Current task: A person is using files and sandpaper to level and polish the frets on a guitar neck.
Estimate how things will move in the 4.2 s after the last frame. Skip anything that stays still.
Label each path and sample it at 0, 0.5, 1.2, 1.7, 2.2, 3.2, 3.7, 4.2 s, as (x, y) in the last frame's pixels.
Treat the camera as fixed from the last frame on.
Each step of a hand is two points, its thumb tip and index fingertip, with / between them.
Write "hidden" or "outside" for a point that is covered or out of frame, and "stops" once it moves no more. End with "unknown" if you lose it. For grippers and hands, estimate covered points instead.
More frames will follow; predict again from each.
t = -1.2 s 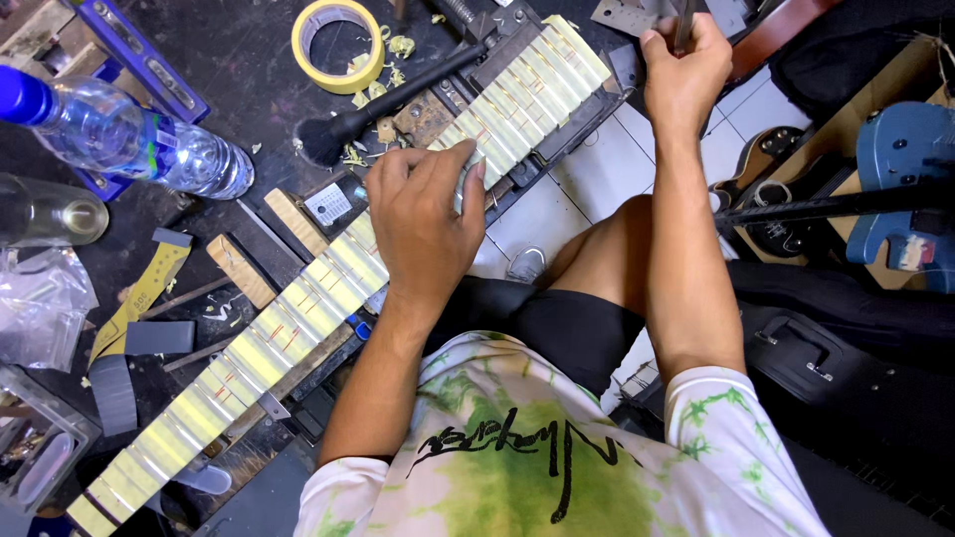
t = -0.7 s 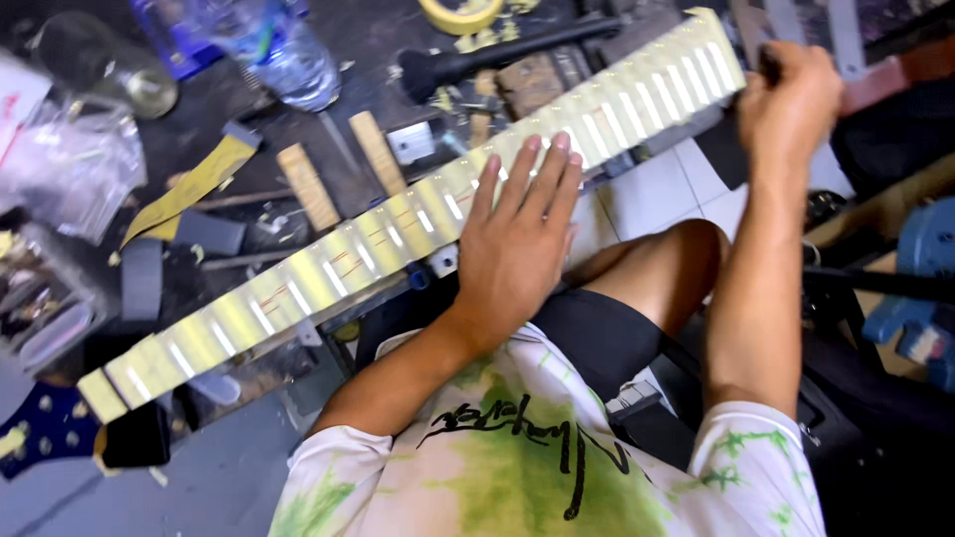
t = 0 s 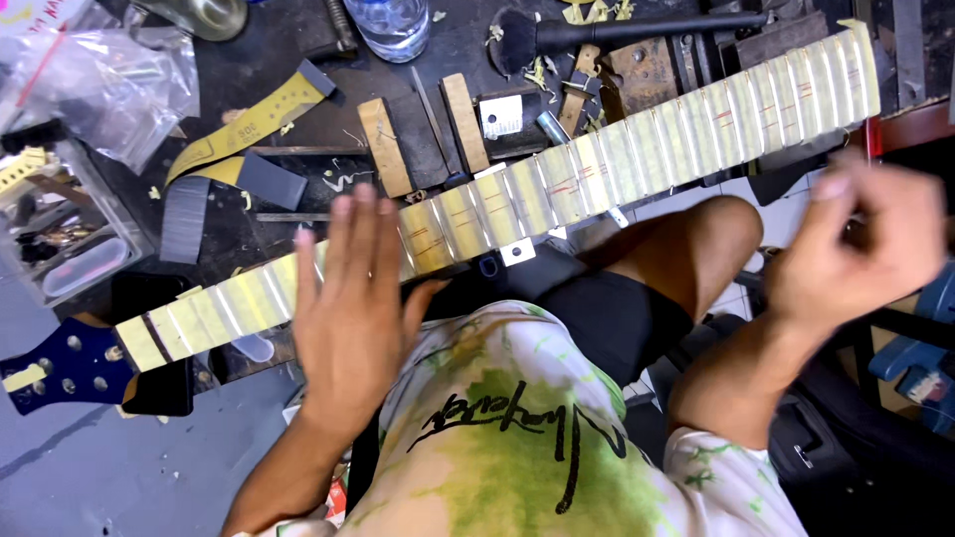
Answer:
left hand: (441, 284)/(387, 205) (363, 309)/(292, 252) (284, 338)/(203, 303) (210, 403)/(189, 393) (232, 348)/(237, 333) (292, 222)/(296, 213) (300, 242)/(316, 231) (280, 263)/(286, 252)
right hand: (844, 171)/(829, 165) (619, 270)/(616, 267) (628, 321)/(622, 335) (497, 317)/(507, 305) (563, 288)/(553, 271) (853, 247)/(820, 208) outside outside

